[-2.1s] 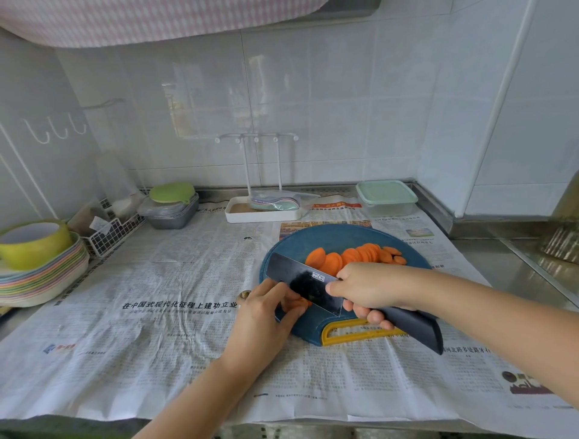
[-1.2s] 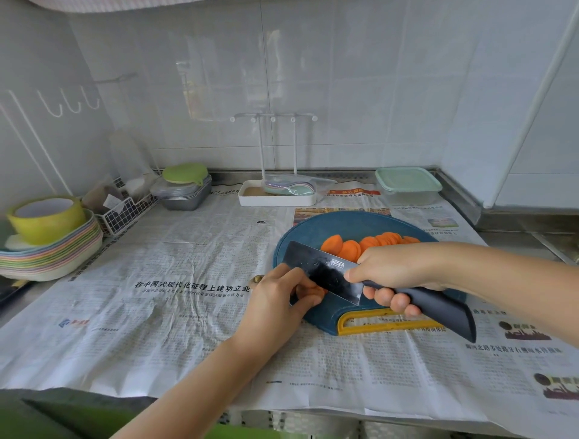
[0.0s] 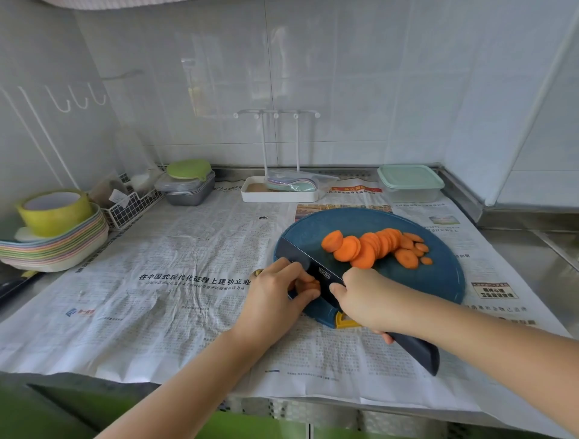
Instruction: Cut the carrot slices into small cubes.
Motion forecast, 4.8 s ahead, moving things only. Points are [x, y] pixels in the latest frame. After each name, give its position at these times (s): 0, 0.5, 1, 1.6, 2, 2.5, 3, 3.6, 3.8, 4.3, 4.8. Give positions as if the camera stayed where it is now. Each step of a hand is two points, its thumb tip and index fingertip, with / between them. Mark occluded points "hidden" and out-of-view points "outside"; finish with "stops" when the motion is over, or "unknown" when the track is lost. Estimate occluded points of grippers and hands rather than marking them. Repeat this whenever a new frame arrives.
black kitchen knife: [342, 290] [349, 284] [355, 278] [350, 280] [347, 281] [341, 285] [334, 287] [341, 288] [344, 280] [357, 274] [351, 281]
right hand: [332, 279]/[348, 300] [340, 281]/[358, 304] [341, 269]/[364, 290] [336, 274]/[359, 293] [335, 276]/[356, 296] [330, 284]/[350, 307] [326, 283]/[346, 305] [333, 282]/[351, 302] [333, 271]/[350, 295] [344, 267]/[363, 294] [338, 276]/[361, 299]

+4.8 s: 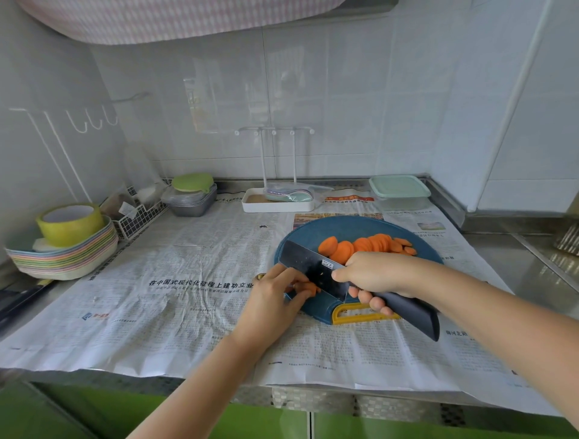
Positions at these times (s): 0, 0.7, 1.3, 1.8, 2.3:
black kitchen knife: [345, 281] [344, 277] [339, 283] [334, 285] [324, 289]
right hand: [333, 276]/[354, 296] [334, 274]/[355, 288] [327, 281]/[348, 296] [327, 285]/[338, 303] [321, 286]/[334, 306]

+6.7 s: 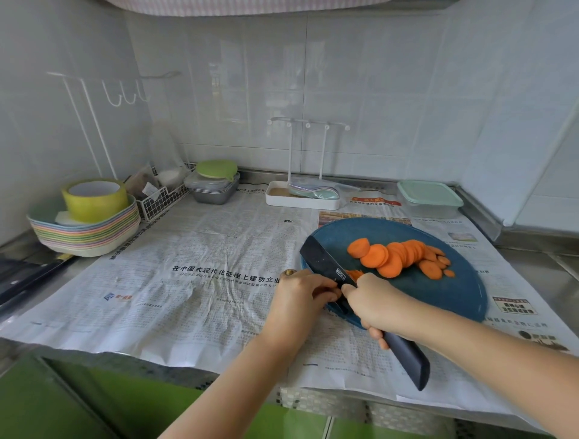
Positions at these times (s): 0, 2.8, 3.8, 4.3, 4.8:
bunch of cut carrot pieces: [340, 284] [333, 293] [335, 285] [337, 289] [339, 291]
right hand: [351, 287]/[357, 301] [345, 285]/[369, 312] [342, 287]/[340, 288] [350, 287]/[368, 310] [355, 285]/[366, 301]

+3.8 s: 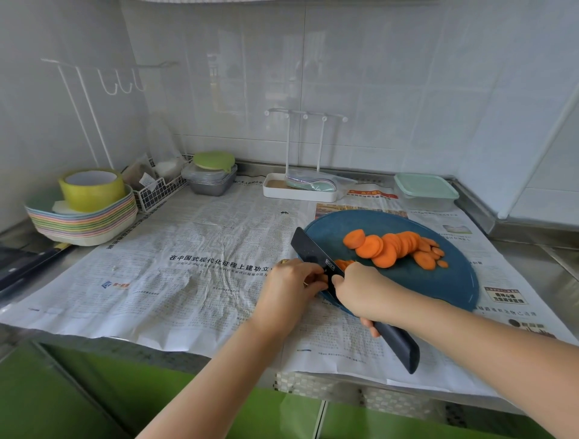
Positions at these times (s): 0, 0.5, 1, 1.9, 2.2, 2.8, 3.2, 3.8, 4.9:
black kitchen knife: [342, 282] [352, 283] [351, 279] [356, 278] [356, 282] [357, 285] [356, 277] [354, 279] [355, 284]
bunch of cut carrot pieces: [329, 274] [331, 278] [333, 280] [321, 280] [342, 268] [348, 267] [326, 280] [327, 278] [348, 266]
left hand: [324, 285]/[324, 275] [328, 284]/[326, 280] [331, 286]/[331, 280] [308, 261]/[308, 271] [311, 274]/[309, 284] [324, 284]/[319, 290] [327, 282]/[321, 287] [317, 277]/[325, 284] [319, 276]/[320, 286]
right hand: [336, 276]/[335, 277] [344, 276]/[362, 299] [350, 274]/[359, 289] [347, 273]/[362, 296] [347, 278]/[364, 302] [347, 279]/[364, 301] [347, 271]/[367, 293] [347, 270]/[361, 288] [348, 276]/[363, 294]

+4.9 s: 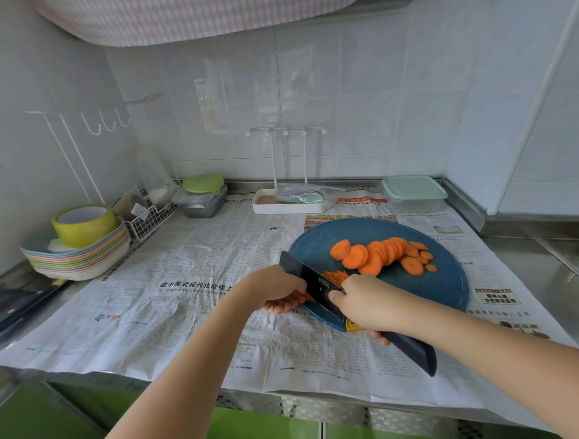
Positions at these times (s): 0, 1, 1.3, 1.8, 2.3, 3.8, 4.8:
black kitchen knife: [339, 298] [332, 294] [329, 295] [337, 304] [333, 303] [368, 285] [406, 259]
bunch of cut carrot pieces: [332, 280] [326, 278] [326, 278] [333, 281] [335, 279] [339, 295] [333, 290]
left hand: [304, 292]/[305, 302] [300, 294]/[299, 298] [299, 295]/[300, 299] [303, 297]/[298, 303] [309, 301]/[302, 309] [346, 277]/[346, 278] [324, 311]/[321, 287]
right hand: [330, 290]/[349, 307] [322, 285]/[327, 294] [321, 290]/[321, 294] [330, 296]/[346, 315] [327, 297]/[324, 298] [369, 280]/[369, 268] [400, 263]/[423, 277]

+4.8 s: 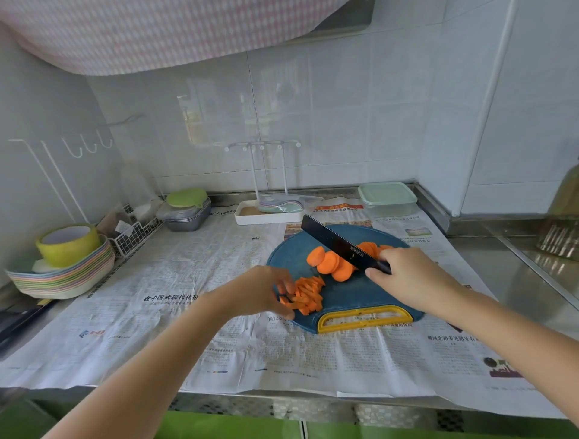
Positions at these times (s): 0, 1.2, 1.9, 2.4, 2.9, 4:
black kitchen knife: [369, 262] [365, 267] [363, 269] [355, 279] [340, 288] [327, 282]
bunch of cut carrot pieces: [306, 295] [305, 296] [309, 296] [313, 293] [299, 274] [295, 287]
left hand: [297, 315]/[295, 292] [303, 314]/[314, 280] [315, 310]/[335, 287] [317, 301]/[329, 282] [310, 272]/[303, 259] [300, 260]/[293, 258]
right hand: [364, 266]/[384, 278] [359, 270]/[380, 280] [356, 270]/[370, 280] [349, 281]/[365, 296] [339, 286]/[349, 296] [331, 285]/[339, 295]

